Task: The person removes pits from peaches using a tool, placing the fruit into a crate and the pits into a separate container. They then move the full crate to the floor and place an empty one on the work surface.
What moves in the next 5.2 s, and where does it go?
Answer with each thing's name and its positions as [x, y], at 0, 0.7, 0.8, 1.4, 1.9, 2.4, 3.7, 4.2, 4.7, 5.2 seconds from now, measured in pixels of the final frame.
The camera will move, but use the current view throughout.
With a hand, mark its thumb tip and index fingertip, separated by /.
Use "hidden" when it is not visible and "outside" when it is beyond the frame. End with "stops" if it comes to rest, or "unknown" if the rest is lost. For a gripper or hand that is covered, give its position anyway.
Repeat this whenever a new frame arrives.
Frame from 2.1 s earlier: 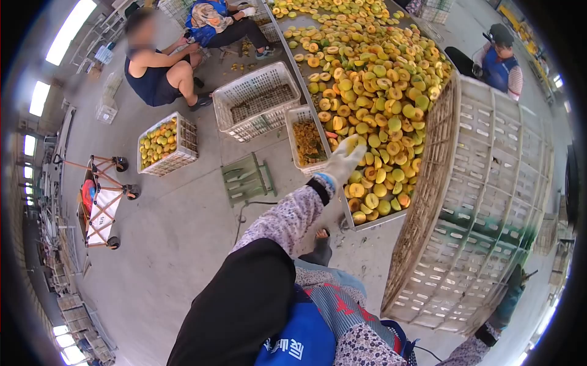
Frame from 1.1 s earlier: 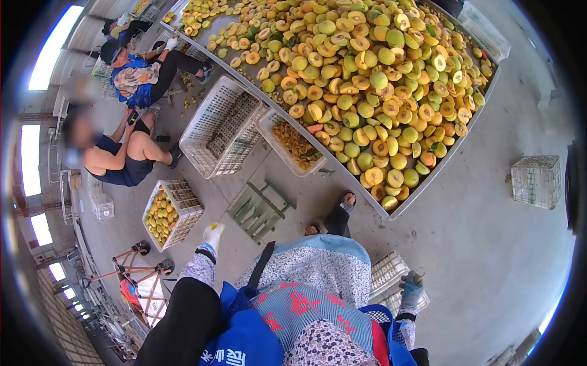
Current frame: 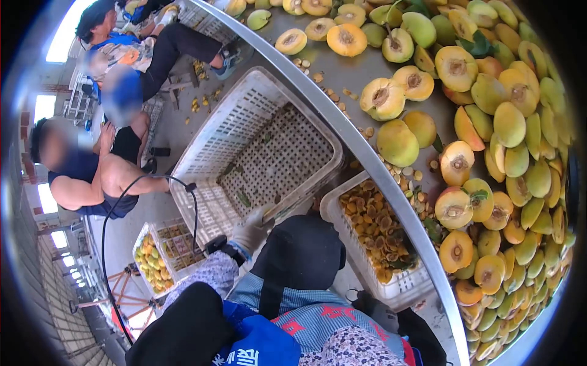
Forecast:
large white perforated crate: [257, 157] [244, 155] [235, 162] [243, 160] stops
metal pitting tool: hidden hidden hidden hidden [429, 347] [447, 362] hidden hidden outside [371, 335]
yellow peach half: hidden hidden hidden hidden [409, 334] [396, 338] [361, 356] outside outside hidden
left hand: [272, 220]/[271, 206] [277, 211]/[277, 201] [266, 234]/[268, 214] [441, 257]/[443, 207] [424, 356]/[451, 313] [403, 348]/[431, 326] [372, 354]/[371, 354] outside outside [202, 184]/[208, 155]
right hand: [359, 307]/[363, 300] outside unknown

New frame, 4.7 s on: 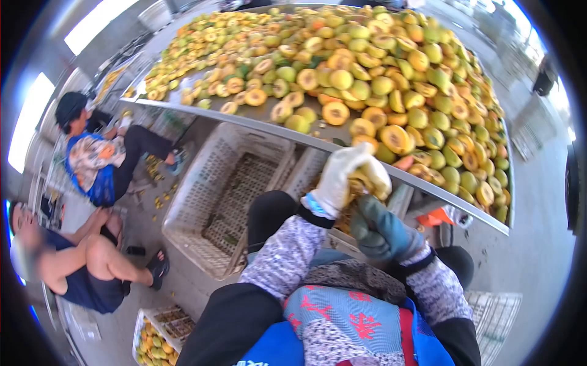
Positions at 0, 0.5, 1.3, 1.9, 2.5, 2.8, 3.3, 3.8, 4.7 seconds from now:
metal pitting tool: [362, 195] [366, 190] [377, 149] [365, 151] [352, 161] [354, 165] [363, 163] [348, 185] [377, 164]
yellow peach half: hidden [301, 124] [347, 116] [357, 139] [352, 147] [356, 150] [366, 153] [340, 143] hidden
left hand: [363, 142]/[377, 174] [241, 124]/[234, 129] [354, 113]/[348, 105] [346, 120]/[366, 113] [340, 121]/[359, 126] [348, 120]/[365, 134] [359, 123]/[380, 140] [323, 110]/[346, 119] [326, 114]/[315, 98]
right hand: [372, 199]/[361, 235] [363, 199]/[370, 199] [373, 161]/[371, 167] [360, 162]/[370, 159] [345, 170]/[354, 173] [348, 173]/[349, 176] [362, 167]/[354, 196] [349, 195]/[350, 200] [374, 179]/[377, 173]

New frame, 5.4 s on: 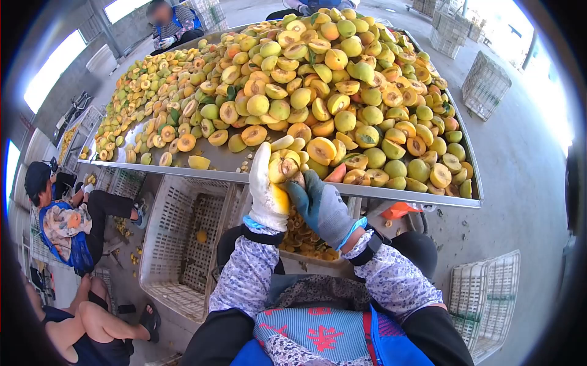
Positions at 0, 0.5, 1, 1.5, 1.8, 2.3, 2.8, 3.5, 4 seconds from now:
metal pitting tool: [293, 174] [292, 185] [291, 194] [285, 188] [290, 196] [286, 191] hidden hidden hidden
yellow peach half: [284, 166] [287, 175] [287, 181] [283, 178] [287, 181] [288, 182] [192, 185] [206, 256] [206, 256]
left hand: [260, 147]/[287, 140] [264, 154]/[286, 157] [261, 150]/[288, 161] [254, 148]/[290, 154] [270, 154]/[296, 160] [264, 151]/[294, 160] [172, 158]/[190, 160] [268, 135]/[258, 127] [270, 155]/[283, 144]
right hand: [292, 187]/[297, 186] [287, 198]/[290, 197] [289, 205]/[291, 200] [287, 199]/[285, 223] [288, 200]/[285, 220] [289, 196]/[287, 227] [316, 224]/[324, 223] [298, 217]/[303, 213] [300, 188]/[299, 188]

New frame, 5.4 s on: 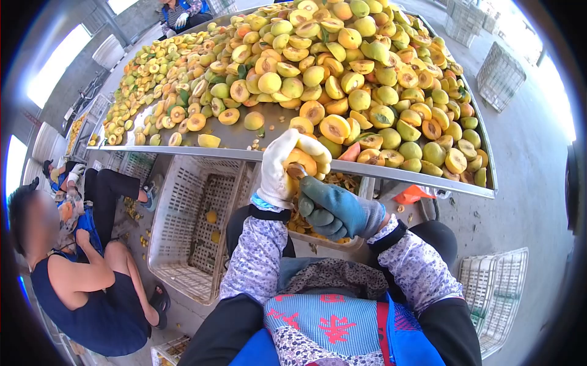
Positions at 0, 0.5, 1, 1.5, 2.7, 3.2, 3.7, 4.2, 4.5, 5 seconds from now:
metal pitting tool: [298, 171] [303, 184] [308, 194] [305, 145] [307, 171] [308, 175] [302, 174] [305, 187] [298, 185] [285, 181]
yellow peach half: [300, 164] [271, 155] [235, 204] [205, 249] stops
yellow peach half: [209, 140] [209, 140] [209, 140] [280, 134] [302, 160] [304, 165] [300, 165] [295, 165] [218, 158] hidden
yellow peach half: [228, 116] [228, 116] [228, 116] [228, 116] [228, 116] [228, 116] [228, 116] [228, 116] [240, 135] [263, 169]
left hand: [287, 130]/[315, 150] [249, 131]/[269, 124] [197, 136]/[176, 133] [287, 146]/[288, 110] [275, 129]/[305, 129] [294, 125]/[322, 144] [280, 125]/[314, 142] [268, 128]/[295, 130] [186, 135]/[212, 123] [252, 142]/[283, 134]
right hand: [306, 180]/[309, 215] [318, 204]/[328, 202] [307, 204]/[317, 202] [305, 164]/[311, 167] [304, 183]/[302, 178] [312, 180]/[316, 216] [312, 178]/[314, 218] [302, 194]/[303, 212] [329, 209]/[340, 211] [282, 199]/[285, 166]

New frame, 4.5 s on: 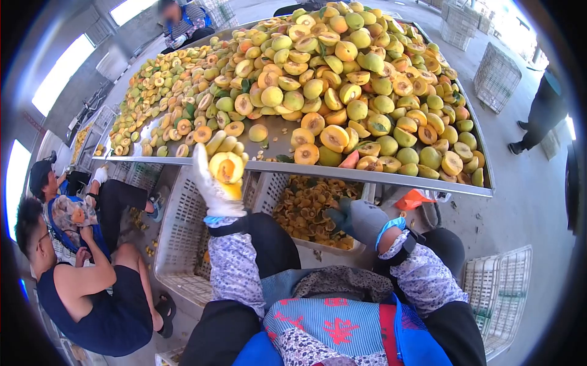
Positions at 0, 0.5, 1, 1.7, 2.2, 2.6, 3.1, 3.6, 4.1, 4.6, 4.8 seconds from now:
metal pitting tool: [300, 191] [288, 187] [282, 199] [314, 199] [312, 153] [311, 163] [304, 170] [304, 178] [306, 180] [308, 186] [300, 187]
yellow peach half: [246, 146] [267, 178] [249, 181] [170, 242] hidden hidden hidden hidden hidden hidden hidden
yellow peach half: hidden hidden hidden hidden [302, 144] [299, 154] [298, 162] [296, 168] [302, 170] [311, 174] [301, 173]
left hand: [195, 146]/[220, 135] [257, 152]/[285, 144] [236, 155]/[256, 144] [246, 126]/[233, 123] [281, 118]/[304, 115] [270, 135]/[295, 122] [266, 139]/[297, 132] [263, 142]/[293, 134] [278, 142]/[302, 134] [297, 139]/[329, 150] [281, 139]/[311, 136]
right hand: [331, 214]/[341, 217] [286, 203]/[288, 173] [292, 210]/[293, 199] [316, 208]/[321, 201] [315, 167]/[316, 172] [313, 178]/[323, 180] [304, 183]/[308, 180] [303, 191]/[303, 188] [301, 192]/[298, 192] [309, 195]/[309, 226] [303, 202]/[304, 231]

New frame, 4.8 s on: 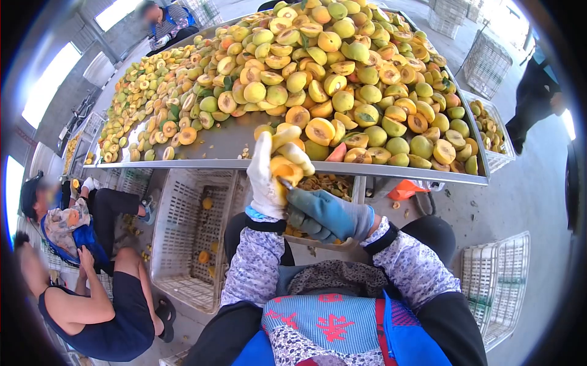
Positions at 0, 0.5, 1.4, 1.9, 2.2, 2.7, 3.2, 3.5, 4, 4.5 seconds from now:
metal pitting tool: [285, 184] [305, 192] [295, 160] [296, 168] [295, 180] [291, 198] [301, 190] [308, 185] [311, 151] [299, 165]
yellow peach half: hidden hidden [285, 150] [287, 159] [289, 165] [256, 159] hidden hidden hidden hidden
yellow peach half: hidden hidden hidden hidden hidden hidden [238, 150] [266, 135] [293, 143] [289, 157]
left hand: [262, 136]/[294, 131] [257, 133]/[246, 116] [256, 132]/[292, 129] [259, 129]/[298, 125] [272, 130]/[303, 136] [233, 134]/[254, 120] [238, 144]/[226, 138] [275, 144]/[267, 132] [269, 125]/[294, 114] [267, 130]/[292, 123]
right hand: [289, 199]/[292, 229] [304, 202]/[313, 199] [292, 173]/[299, 174] [293, 180]/[290, 189] [291, 179]/[299, 208] [295, 206]/[302, 215] [299, 211]/[310, 206] [304, 195]/[314, 192] [310, 165]/[315, 168] [296, 179]/[301, 177]

